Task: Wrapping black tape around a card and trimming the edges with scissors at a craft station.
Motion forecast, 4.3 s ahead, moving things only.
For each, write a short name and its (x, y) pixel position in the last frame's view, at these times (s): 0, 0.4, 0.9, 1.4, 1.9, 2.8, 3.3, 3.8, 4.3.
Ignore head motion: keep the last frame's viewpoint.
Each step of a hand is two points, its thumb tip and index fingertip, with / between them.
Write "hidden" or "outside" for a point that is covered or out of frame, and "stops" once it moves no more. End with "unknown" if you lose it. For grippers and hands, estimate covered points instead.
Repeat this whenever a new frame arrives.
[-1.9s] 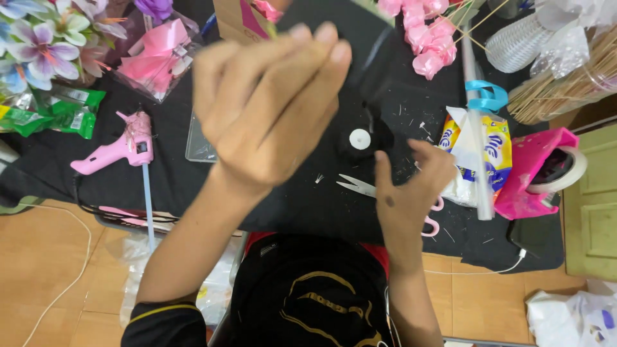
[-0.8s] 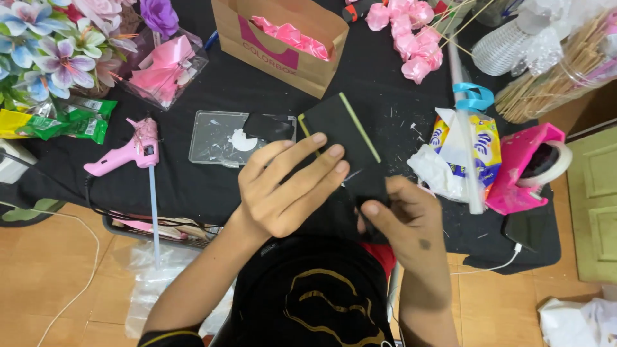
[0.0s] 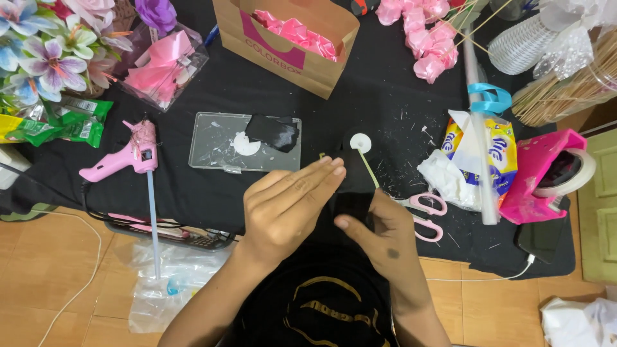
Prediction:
card wrapped in black ribbon: (349, 173) (339, 177) (341, 169) (289, 142) (207, 88) (73, 120) (291, 98) (450, 198) (544, 192)
left hand: (334, 172)/(345, 171) (313, 176)/(319, 156) (315, 180)/(318, 153) (254, 122)/(251, 156) (192, 103)/(207, 135) (46, 158)/(49, 142) (275, 111)/(270, 144) (434, 183)/(436, 186) (513, 199)/(537, 188)
right hand: (332, 214)/(336, 214) (336, 202)/(364, 178) (340, 197)/(338, 197) (345, 219)/(355, 211) (340, 222)/(337, 220) (402, 154)/(383, 140) (309, 230)/(308, 219) (471, 214)/(499, 200) (555, 195)/(565, 215)

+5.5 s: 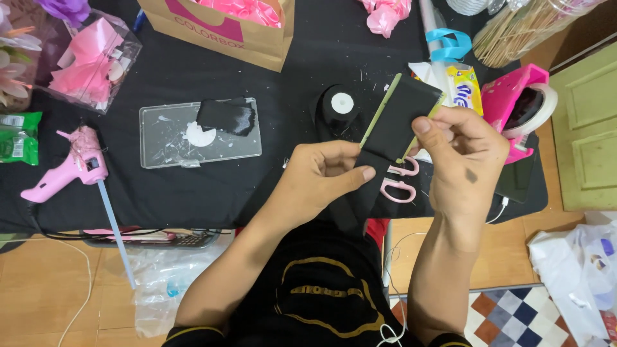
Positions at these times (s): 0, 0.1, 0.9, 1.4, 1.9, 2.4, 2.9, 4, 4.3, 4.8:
card wrapped in black ribbon: (402, 119) (403, 118) (361, 139) (356, 128) (346, 155) (362, 136) (372, 159) (361, 195) (360, 168) (344, 167)
left hand: (372, 170)/(364, 173) (372, 170)/(359, 173) (348, 178)/(352, 163) (335, 157)/(341, 155) (340, 176)/(344, 170) (339, 185)/(336, 159) (328, 181)/(327, 180) (324, 160)/(334, 171) (333, 187)/(343, 171) (337, 182)/(328, 178)
right hand: (417, 120)/(428, 120) (416, 117)/(427, 119) (374, 163)/(367, 158) (387, 147)/(399, 128) (369, 145)/(364, 151) (382, 137)/(374, 141) (393, 159)/(382, 157) (391, 195)/(380, 178) (375, 172)/(363, 158) (367, 170)/(360, 158)

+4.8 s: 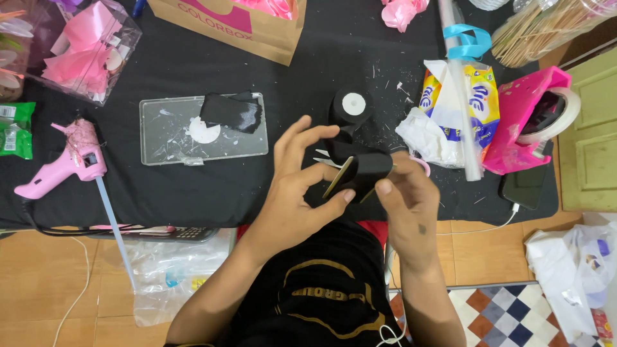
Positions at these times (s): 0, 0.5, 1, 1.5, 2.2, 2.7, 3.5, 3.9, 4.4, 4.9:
card wrapped in black ribbon: (359, 176) (282, 213) (273, 217) (264, 207) (214, 189) (246, 215) (240, 212) (238, 207) stops
pink-handled scissors: (386, 169) (386, 169) (386, 169) (386, 169) (357, 256) (262, 226) (282, 226) (288, 233) (300, 227) (304, 225)
left hand: (352, 193)/(342, 189) (284, 228)/(264, 232) (276, 229)/(301, 206) (276, 200)/(288, 216) (217, 176)/(241, 185) (254, 203)/(275, 217) (246, 199)/(270, 212) (244, 196)/(268, 209) (239, 191)/(263, 205) (241, 193)/(262, 206)
right hand: (383, 181)/(375, 167) (369, 181)/(344, 164) (303, 216)/(305, 213) (396, 173)/(385, 156) (398, 300)/(372, 256) (326, 266)/(302, 216) (326, 263)/(309, 217) (327, 271)/(305, 233) (324, 263)/(316, 217) (323, 261)/(316, 218)

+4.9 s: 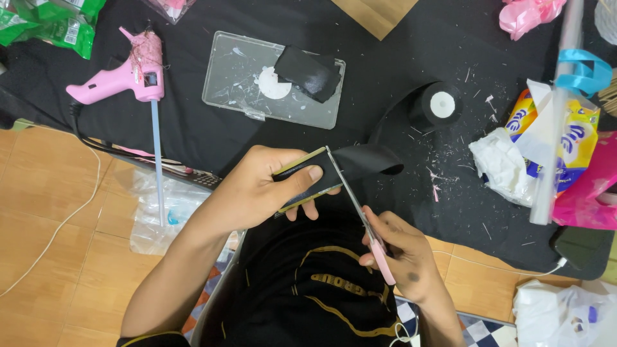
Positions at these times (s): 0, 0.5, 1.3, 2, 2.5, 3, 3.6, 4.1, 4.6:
card wrapped in black ribbon: (307, 180) (305, 180) (361, 165) (376, 171) (359, 143) (424, 198) (414, 198) (406, 193) (402, 192)
pink-handled scissors: (364, 220) (364, 221) (502, 271) (433, 278) (432, 209) (454, 201) stops
left hand: (322, 170)/(333, 189) (321, 171)/(333, 190) (363, 150)/(389, 153) (380, 158)/(402, 163) (366, 141)/(384, 127) (411, 191)/(441, 188) (427, 203)/(450, 193) (405, 183)/(413, 202) (411, 185)/(397, 200)
right hand: (358, 258)/(363, 212) (360, 257)/(363, 217) (484, 302)/(480, 255) (472, 340)/(413, 279) (432, 245)/(454, 218) (435, 228)/(446, 178) (449, 212)/(441, 192) (427, 198)/(428, 192) (413, 199)/(418, 195)

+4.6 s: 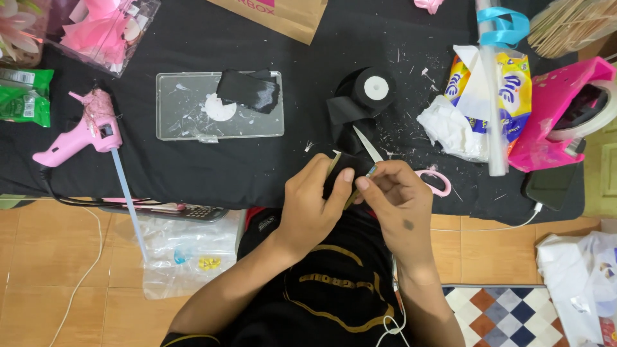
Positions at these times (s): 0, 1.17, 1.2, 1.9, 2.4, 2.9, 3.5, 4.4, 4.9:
card wrapped in black ribbon: (347, 176) (386, 160) (386, 160) (371, 155) (367, 175) (363, 181) (342, 179) (345, 163) (346, 177)
left hand: (347, 167)/(343, 184) (356, 179)/(364, 174) (355, 177)/(363, 174) (344, 176)/(350, 176) (342, 179)/(347, 169) (354, 216)/(344, 153) (353, 217)/(340, 150) (338, 168)/(339, 170) (354, 176)/(350, 169)
right hand: (362, 180)/(365, 176) (408, 171)/(416, 177) (408, 171)/(416, 176) (409, 174)/(401, 166) (388, 177)/(379, 172) (384, 174)/(368, 172) (364, 177)/(345, 174) (366, 175)/(355, 175) (341, 184)/(375, 150)

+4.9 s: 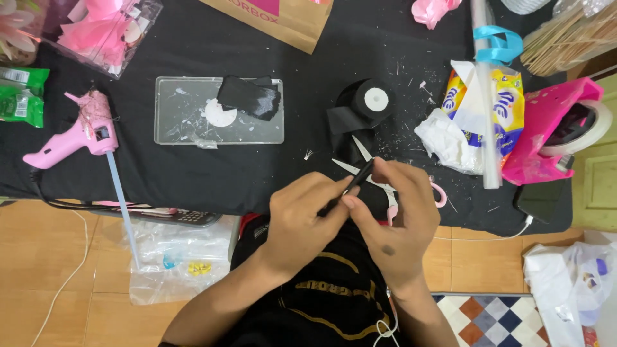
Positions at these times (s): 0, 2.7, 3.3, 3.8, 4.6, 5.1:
card wrapped in black ribbon: (349, 188) (338, 142) (320, 151) (299, 139) (302, 147) (315, 152)
pink-handled scissors: (388, 186) (388, 186) (387, 191) (407, 250) (371, 259) (373, 258)
left hand: (356, 187)/(353, 180) (331, 175)/(342, 161) (320, 183)/(325, 176) (307, 171)/(314, 152) (313, 177)/(320, 158) (320, 184)/(327, 164)

